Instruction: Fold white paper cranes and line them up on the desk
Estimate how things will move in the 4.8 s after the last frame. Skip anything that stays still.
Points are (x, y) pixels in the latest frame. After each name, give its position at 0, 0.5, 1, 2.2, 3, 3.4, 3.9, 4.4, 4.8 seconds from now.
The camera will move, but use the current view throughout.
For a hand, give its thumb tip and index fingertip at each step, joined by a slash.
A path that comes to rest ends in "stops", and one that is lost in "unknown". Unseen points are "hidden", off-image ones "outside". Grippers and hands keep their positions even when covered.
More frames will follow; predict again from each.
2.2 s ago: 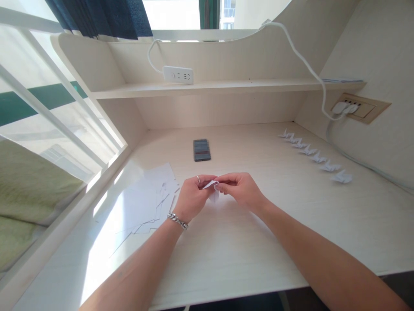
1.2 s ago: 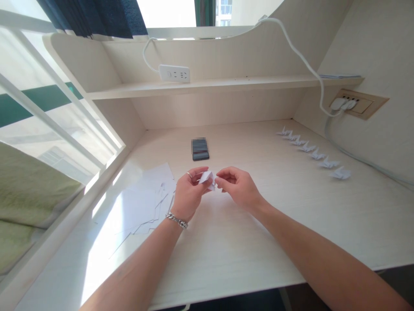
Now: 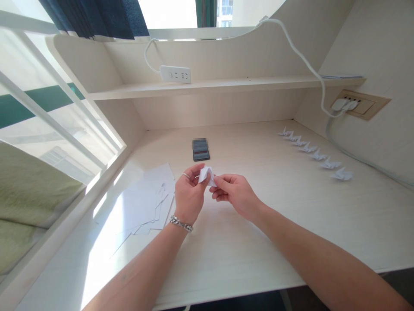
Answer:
white folded paper crane: (207, 175) (205, 177) (206, 179) (213, 184) (211, 182) (216, 190) (211, 181) (215, 182) (217, 178)
left hand: (212, 173)/(204, 166) (211, 173)/(204, 167) (214, 174)/(207, 168) (217, 186)/(217, 178) (218, 179)/(217, 185) (223, 188)/(221, 196) (218, 179)/(217, 184) (218, 178)/(217, 179) (214, 176)/(218, 174)
right hand: (213, 176)/(212, 186) (208, 189)/(211, 189) (208, 191)/(211, 198) (219, 182)/(218, 178) (216, 182)/(216, 183) (217, 179)/(216, 180) (216, 181)/(215, 180) (217, 179)/(217, 179) (219, 176)/(220, 178)

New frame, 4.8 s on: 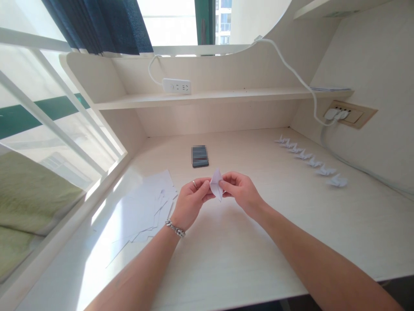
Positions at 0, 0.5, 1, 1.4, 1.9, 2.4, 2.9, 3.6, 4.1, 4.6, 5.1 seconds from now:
left hand: (213, 182)/(217, 181) (217, 185)/(218, 187) (215, 184)/(215, 187) (215, 184)/(214, 187) (216, 185)/(214, 184) (219, 187)/(214, 181) (223, 191)/(216, 182) (225, 201)/(218, 208) (215, 188)/(213, 184) (211, 187)/(211, 184) (215, 188)/(213, 193)

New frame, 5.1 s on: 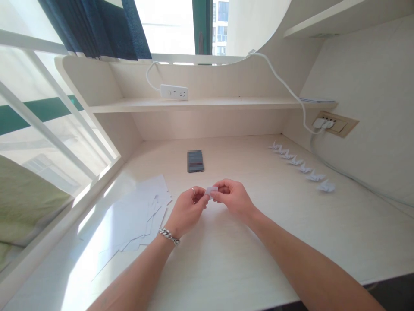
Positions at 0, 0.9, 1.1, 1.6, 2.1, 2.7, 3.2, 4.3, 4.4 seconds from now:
left hand: (210, 194)/(208, 199) (201, 189)/(197, 201) (207, 192)/(205, 199) (206, 194)/(201, 202) (209, 192)/(206, 199) (206, 190)/(203, 201) (207, 191)/(204, 197) (212, 192)/(208, 194) (211, 191)/(208, 193)

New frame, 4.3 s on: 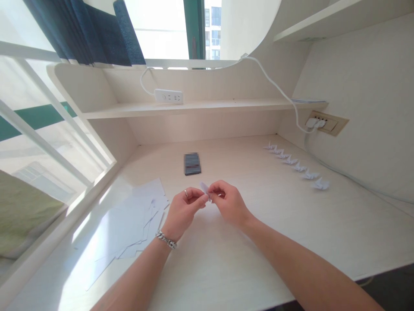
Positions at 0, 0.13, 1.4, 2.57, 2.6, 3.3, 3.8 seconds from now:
white folded paper crane: (206, 191) (206, 191) (202, 192) (207, 199) stops

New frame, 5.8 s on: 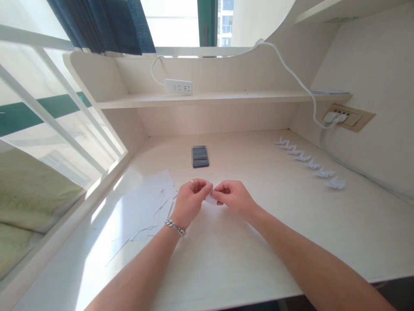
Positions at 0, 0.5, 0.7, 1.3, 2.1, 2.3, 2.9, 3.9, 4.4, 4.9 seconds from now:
white folded paper crane: (212, 198) (208, 197) (211, 194) (209, 195) (210, 195) (210, 197) (212, 191) (216, 186) stops
left hand: (214, 185)/(210, 188) (211, 184)/(206, 188) (212, 184)/(209, 187) (198, 175)/(194, 180) (208, 180)/(206, 189) (213, 187)/(207, 195) (209, 181)/(206, 184) (215, 189)/(212, 179) (215, 189)/(210, 182) (216, 191)/(212, 188)
right hand: (211, 192)/(214, 197) (207, 191)/(211, 199) (207, 193)/(212, 201) (208, 198)/(214, 206) (207, 195)/(214, 204) (208, 194)/(210, 204) (213, 187)/(211, 197) (219, 180)/(216, 184) stops

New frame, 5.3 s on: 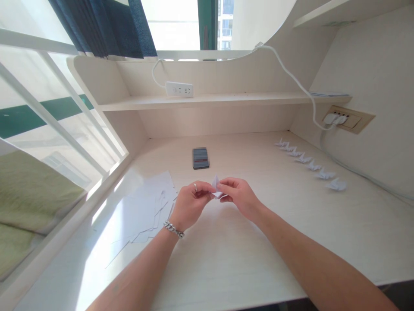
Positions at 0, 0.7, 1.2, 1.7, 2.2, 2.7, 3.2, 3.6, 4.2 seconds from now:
white folded paper crane: (217, 188) (214, 190) (212, 190) (213, 190) (214, 193) (208, 187) (211, 188) (210, 189) (215, 187)
left hand: (214, 194)/(216, 192) (217, 191)/(211, 192) (214, 188)/(207, 184) (212, 185)/(208, 181) (218, 187)/(215, 192) (209, 181)/(208, 191) (207, 179)/(207, 186) (212, 184)/(211, 188) (209, 181)/(209, 187)
right hand: (217, 185)/(216, 189) (216, 187)/(214, 185) (213, 192)/(212, 186) (215, 190)/(216, 182) (215, 187)/(217, 179) (210, 191)/(215, 196) (213, 188)/(218, 194) (213, 187)/(217, 195) (221, 179)/(222, 183)

